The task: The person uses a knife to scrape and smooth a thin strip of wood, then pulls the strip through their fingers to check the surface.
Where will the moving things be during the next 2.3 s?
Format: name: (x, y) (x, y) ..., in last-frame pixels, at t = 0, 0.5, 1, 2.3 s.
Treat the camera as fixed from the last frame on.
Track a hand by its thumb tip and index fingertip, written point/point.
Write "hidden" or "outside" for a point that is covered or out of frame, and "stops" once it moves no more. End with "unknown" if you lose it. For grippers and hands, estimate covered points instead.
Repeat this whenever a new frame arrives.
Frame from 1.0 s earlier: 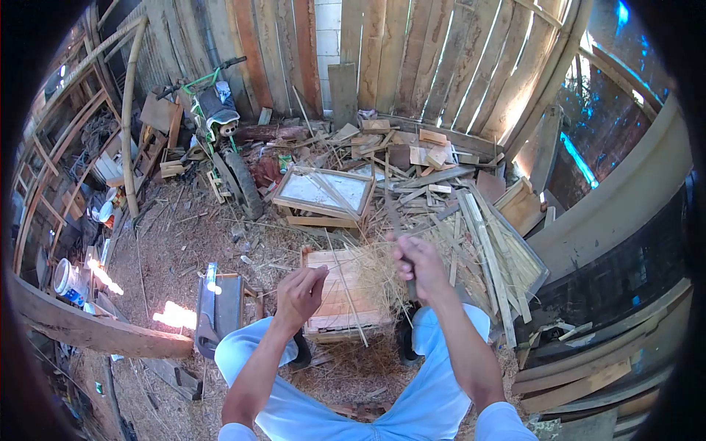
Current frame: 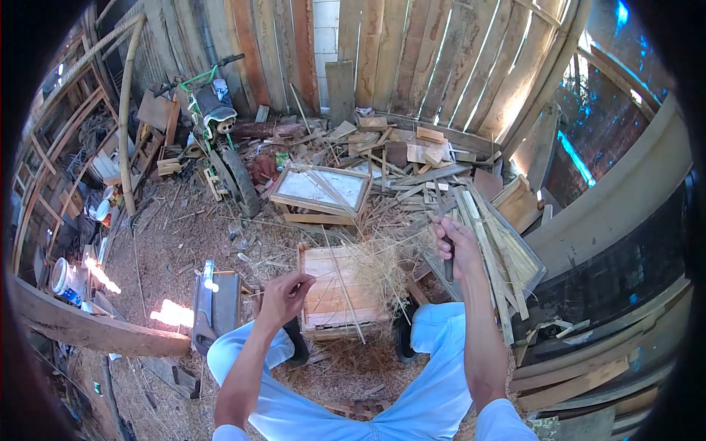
knife with dark handle: (446, 234) (363, 259) (382, 244) (424, 240)
thin wood strip: (373, 254) (356, 263) (365, 264) (364, 251)
left hand: (312, 281)/(311, 279) (328, 268)/(326, 268) (333, 271)/(330, 273) (313, 272)/(310, 273)
right hand: (448, 217)/(435, 218) (365, 260)/(356, 256) (385, 238)/(372, 243) (421, 222)/(408, 223)

